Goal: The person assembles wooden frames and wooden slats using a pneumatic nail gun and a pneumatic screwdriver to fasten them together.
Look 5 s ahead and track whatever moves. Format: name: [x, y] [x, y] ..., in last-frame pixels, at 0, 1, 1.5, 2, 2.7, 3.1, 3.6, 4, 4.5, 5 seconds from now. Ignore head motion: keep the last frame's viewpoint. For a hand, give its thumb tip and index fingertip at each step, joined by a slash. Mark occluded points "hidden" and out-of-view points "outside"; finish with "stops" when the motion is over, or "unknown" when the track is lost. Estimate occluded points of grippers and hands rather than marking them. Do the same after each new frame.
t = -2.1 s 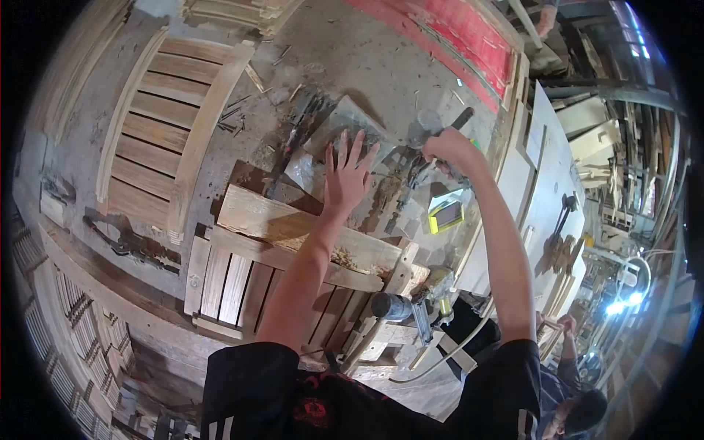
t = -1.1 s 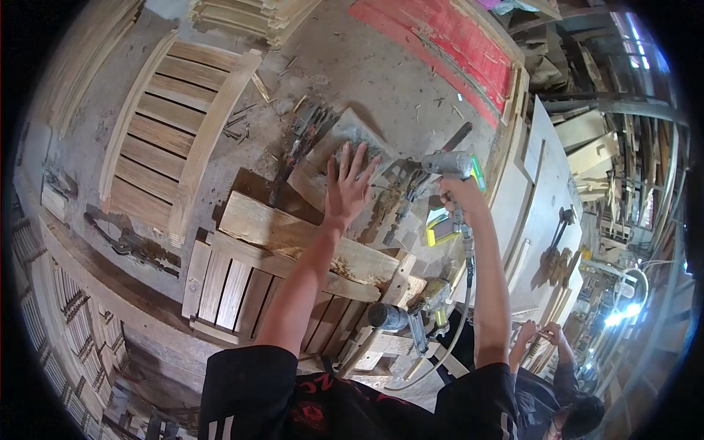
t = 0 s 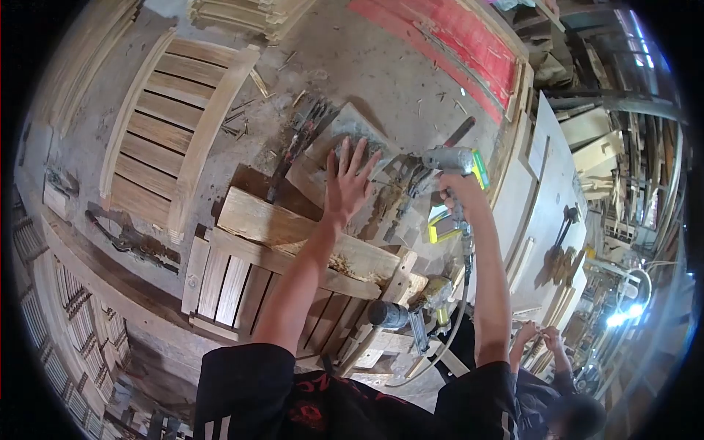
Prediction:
silver pneumatic screwdriver: [451, 162] [455, 153] [455, 133] [485, 182] [456, 268] [424, 324] [423, 305] [349, 316] [308, 307] [305, 314]
metal toggle clamp with red and black handle: [414, 181] [414, 181] [414, 181] [414, 181] [414, 181] [429, 182] [346, 204] [318, 248] [319, 256] [315, 229]
left hand: [366, 178]/[380, 150] [366, 177]/[379, 151] [367, 178]/[379, 151] [369, 179]/[381, 151] [403, 167]/[405, 146] [473, 139]/[457, 153] [393, 133]/[374, 160] [332, 208]/[324, 227] [337, 231]/[326, 225] [396, 196]/[396, 185]
right hand: [442, 182]/[440, 181] [445, 171]/[445, 175] [451, 152]/[451, 157] [479, 200]/[477, 197] [462, 285]/[460, 282] [433, 348]/[434, 338] [429, 331]/[432, 325] [365, 359]/[382, 334] [317, 351]/[333, 329] [387, 211]/[393, 213]

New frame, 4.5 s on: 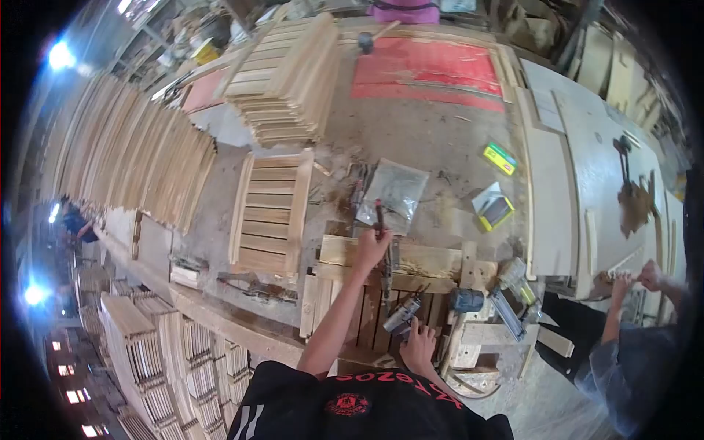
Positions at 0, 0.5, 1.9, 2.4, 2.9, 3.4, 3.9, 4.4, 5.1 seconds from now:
metal toggle clamp with red and black handle: [388, 260] [380, 246] stops
handful of dark screws: hidden hidden [457, 189] [433, 174] [434, 177] [430, 159] [437, 147] [427, 177] [421, 184]
left hand: [389, 233]/[383, 234] [433, 203]/[430, 196] [449, 177]/[459, 185] [444, 175]/[439, 176] [447, 178]/[441, 176] [426, 150]/[428, 153] [432, 136]/[438, 138] [424, 166]/[430, 168] [427, 177]/[428, 183]
right hand: [407, 342]/[416, 319] [436, 218]/[442, 218] [460, 184]/[467, 180] [467, 157]/[473, 156] [445, 115]/[447, 109] [442, 130]/[445, 126] [477, 94]/[482, 89] [508, 103]/[509, 102] [513, 124]/[515, 125]

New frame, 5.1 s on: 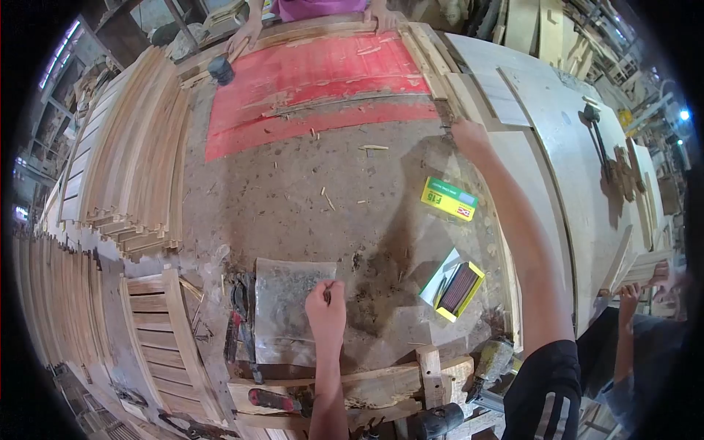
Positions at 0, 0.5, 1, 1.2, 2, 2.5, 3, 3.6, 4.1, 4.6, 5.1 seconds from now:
handful of dark screws: [328, 295] [354, 265] [354, 266] [354, 267] [349, 320] [365, 343] [362, 359] outside outside [186, 433] [185, 378]
left hand: [334, 283]/[339, 288] [366, 260]/[351, 262] [360, 265]/[349, 266] [360, 265]/[350, 266] [343, 303]/[353, 307] [353, 321]/[365, 332] [344, 339]/[361, 344] outside [229, 434]/outside [175, 419]/[182, 428] [176, 365]/[182, 372]
right hand: [458, 133]/[459, 133] [458, 138]/[460, 136] [443, 126]/[444, 117] [446, 128]/[448, 119] [417, 257]/[410, 252] [395, 295]/[385, 285] [371, 347]/[375, 337] [368, 313]/[371, 306] [206, 422]/[207, 412] [215, 333]/[207, 318] [200, 342]/[204, 336]

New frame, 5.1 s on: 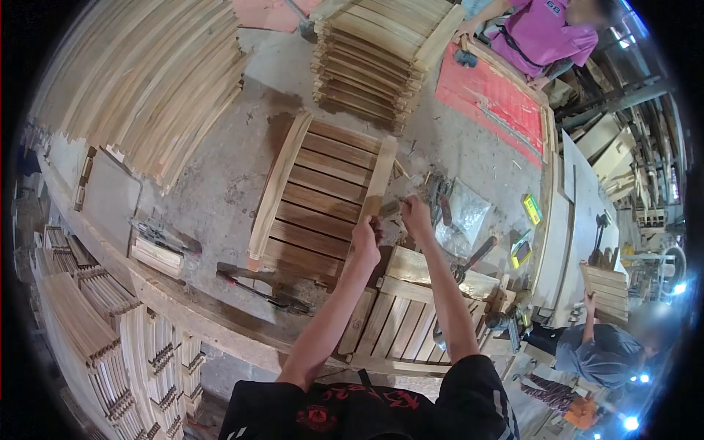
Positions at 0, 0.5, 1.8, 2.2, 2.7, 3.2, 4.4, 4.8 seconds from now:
handful of dark screws: [373, 229] [374, 236] [374, 231] [387, 232] [384, 202] [384, 181] [359, 208] [333, 235]
left hand: [369, 214]/[376, 221] [371, 221]/[375, 228] [369, 215]/[375, 224] [384, 215]/[388, 225] [379, 187]/[383, 195] [377, 168]/[388, 172] [355, 191]/[363, 198] [324, 217]/[333, 224]
right hand: [402, 205]/[405, 203] [401, 218]/[405, 211] [419, 146]/[427, 148] [421, 153]/[426, 151] [417, 165]/[421, 159] [403, 173]/[404, 173] [443, 119]/[441, 115] [417, 105]/[416, 103]

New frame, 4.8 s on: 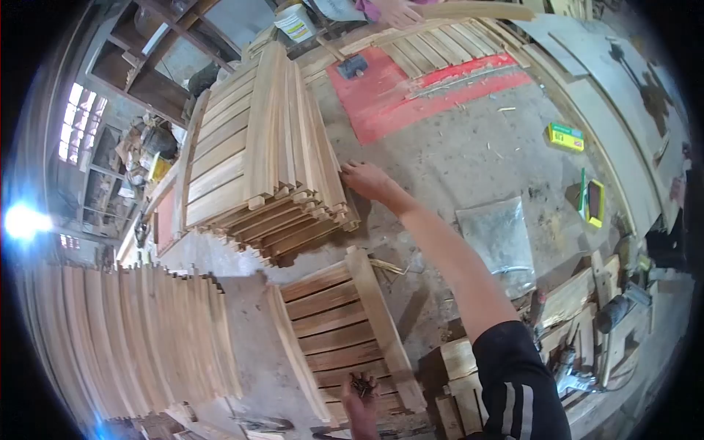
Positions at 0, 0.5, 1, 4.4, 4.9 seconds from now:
handful of dark screws: [363, 386] [372, 430] outside hidden [224, 431]
left hand: [345, 376]/[356, 379] [361, 413]/[372, 415] outside [216, 427]/[214, 427] [221, 439]/outside
right hand: [347, 181]/[346, 178] [387, 213]/[390, 204] outside unknown

